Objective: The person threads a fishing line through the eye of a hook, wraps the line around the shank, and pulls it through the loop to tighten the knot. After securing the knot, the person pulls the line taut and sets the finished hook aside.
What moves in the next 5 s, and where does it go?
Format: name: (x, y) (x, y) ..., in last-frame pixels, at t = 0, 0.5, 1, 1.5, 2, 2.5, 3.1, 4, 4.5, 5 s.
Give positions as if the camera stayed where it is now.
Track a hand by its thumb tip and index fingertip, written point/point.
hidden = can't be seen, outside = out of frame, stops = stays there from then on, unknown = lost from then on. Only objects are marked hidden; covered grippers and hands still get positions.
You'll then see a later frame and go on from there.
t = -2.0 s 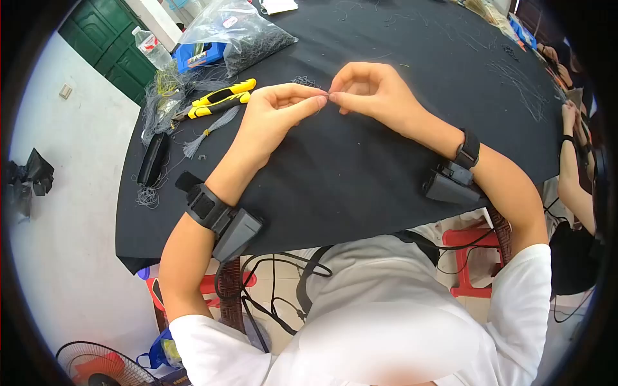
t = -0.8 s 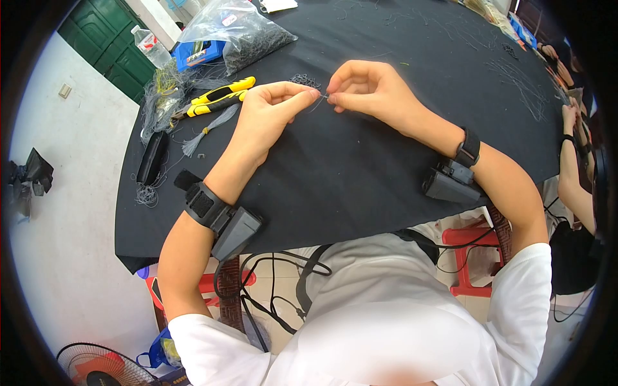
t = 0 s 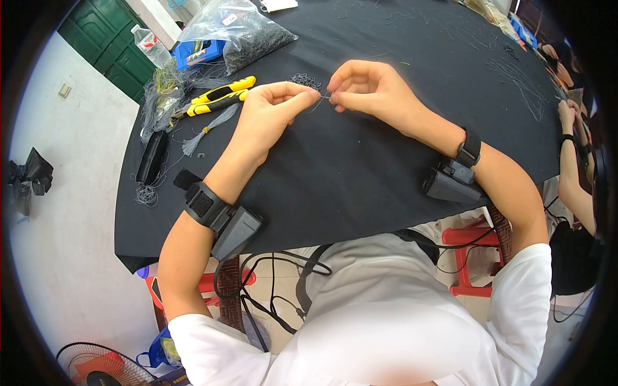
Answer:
small metal fishing hook: (326, 96) (322, 90) (320, 90) (344, 117) (341, 122) (337, 104) (331, 82) (320, 95) (324, 94) (319, 94)
thin gray fishing line: (318, 103) (320, 98) (322, 95) (355, 83) (374, 103) (331, 117) (332, 114) (322, 116) stops
left hand: (314, 95)/(316, 96) (314, 84)/(319, 83) (306, 73)/(321, 79) (336, 105)/(339, 111) (336, 113)/(338, 114) (301, 80)/(301, 71) (303, 82)/(304, 73) (316, 90)/(315, 86) (316, 94)/(313, 91) (311, 92)/(309, 93)
right hand: (337, 96)/(332, 92) (330, 109)/(318, 96) (332, 107)/(324, 103) (382, 47)/(376, 45) (379, 38)/(368, 38) (346, 80)/(342, 79) (342, 88)/(341, 88) (327, 106)/(322, 101) (332, 99)/(329, 99) (331, 92)/(327, 96)

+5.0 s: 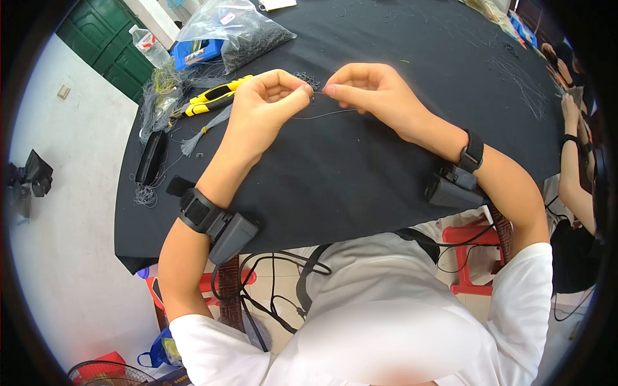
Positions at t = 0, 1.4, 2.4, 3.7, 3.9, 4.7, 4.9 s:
small metal fishing hook: (318, 93) (318, 91) (325, 87) (338, 102) (340, 101) (341, 97) (341, 96)
thin gray fishing line: (323, 114) (320, 107) (321, 119) (345, 92) (347, 92) (315, 117) (335, 100)
left hand: (310, 90)/(308, 92) (314, 89)/(312, 87) (311, 80)/(316, 74) (326, 97)/(328, 93) (327, 95)/(330, 89) (317, 82)/(320, 79) (328, 88)/(330, 85)
right hand: (330, 90)/(326, 94) (338, 92)/(336, 86) (326, 106)/(329, 110) (341, 72)/(339, 69) (343, 70)/(341, 69) (332, 106)/(334, 100) (341, 82)/(337, 76)

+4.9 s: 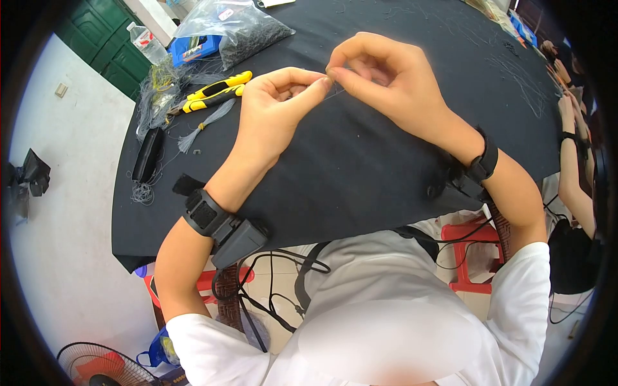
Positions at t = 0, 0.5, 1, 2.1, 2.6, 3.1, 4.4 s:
small metal fishing hook: (341, 90) (341, 87) (333, 84) (349, 93) (325, 82) (341, 90) hidden
thin gray fishing line: (335, 95) (350, 91) (320, 112) (356, 90) (319, 119) (346, 94) (319, 101)
left hand: (328, 82)/(329, 79) (329, 84)/(332, 80) (318, 76)/(323, 75) (336, 92)/(339, 83) (314, 78)/(317, 74) (330, 90)/(333, 87) (318, 78)/(320, 74)
right hand: (341, 77)/(337, 70) (341, 65)/(339, 64) (327, 97)/(328, 99) (340, 66)/(340, 66) (326, 107)/(329, 108) (338, 69)/(336, 66) (336, 92)/(339, 84)

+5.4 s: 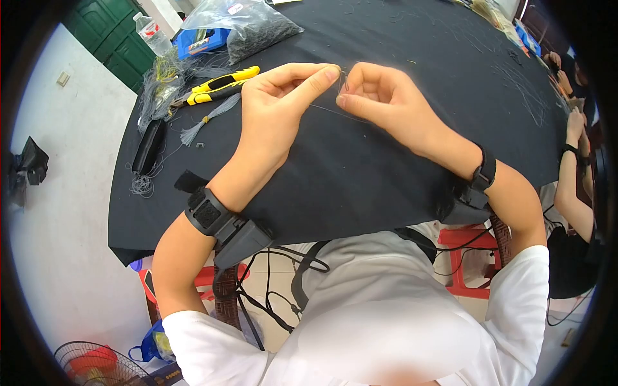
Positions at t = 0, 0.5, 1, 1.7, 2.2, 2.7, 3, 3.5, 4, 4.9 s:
small metal fishing hook: (345, 81) (352, 85) (360, 89) (342, 79) (345, 83) (339, 85) (340, 94) (334, 112) (331, 134) (331, 140)
thin gray fishing line: (331, 110) (342, 96) (363, 93) (335, 134) (341, 136) (337, 120) (337, 88) (297, 80) (273, 87) (270, 92)
left hand: (332, 76)/(334, 68) (337, 82)/(340, 76) (347, 87)/(350, 82) (328, 70)/(330, 70) (335, 71)/(339, 70) (333, 72)/(334, 70) (330, 83)/(323, 73) (259, 52)/(254, 47) (214, 49)/(206, 47) (200, 48)/(194, 46)
right hand: (343, 101)/(347, 104) (353, 83)/(357, 77) (356, 67)/(357, 67) (336, 108)/(336, 113) (339, 106)/(333, 110) (350, 89)/(339, 101) (350, 97)/(338, 110) (340, 118)/(338, 130) (334, 134)/(329, 147) (338, 142)/(339, 151)

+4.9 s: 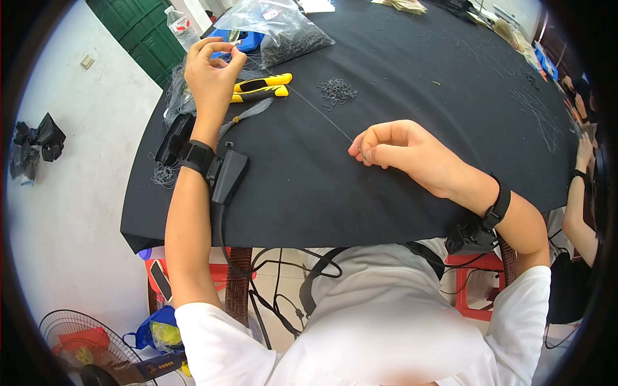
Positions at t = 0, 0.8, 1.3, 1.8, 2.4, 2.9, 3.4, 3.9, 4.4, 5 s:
thin gray fishing line: (307, 101) (314, 100) (354, 78) (385, 144) (396, 134) (397, 133) (392, 117) (398, 53) hidden hidden
left hand: (238, 50)/(232, 47) (221, 49)/(216, 48) (342, 64)/(343, 55) (368, 94)/(379, 84) (373, 97)/(377, 76) (371, 98)/(374, 88) (351, 75)/(351, 65) (341, 76)/(343, 72) (366, 106)/(370, 105) (373, 128)/(374, 133)
right hand: (369, 156)/(369, 164) (362, 154)/(361, 161) (370, 136)/(375, 137) (397, 105)/(386, 87) (398, 98)/(387, 94) (397, 100)/(390, 95) (394, 94)/(387, 90) (458, 45)/(448, 43) (522, 37)/(519, 35) outside

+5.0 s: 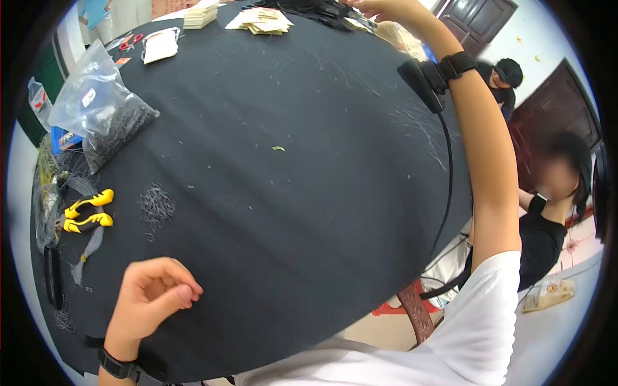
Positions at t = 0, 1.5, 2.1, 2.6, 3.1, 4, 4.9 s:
thin gray fishing line: hidden hidden (422, 133) (440, 165) (205, 371) (199, 279) (195, 280)
left hand: (190, 288)/(194, 288) (194, 297)/(203, 296) (194, 295)/(204, 297) (195, 294)/(205, 293) (95, 235)/(138, 216) (143, 245)/(157, 251) (120, 234)/(136, 233)
right hand: (359, 5)/(358, 7) (439, 139)/(439, 135) (436, 152)/(436, 148) (402, 121)/(407, 119) unknown

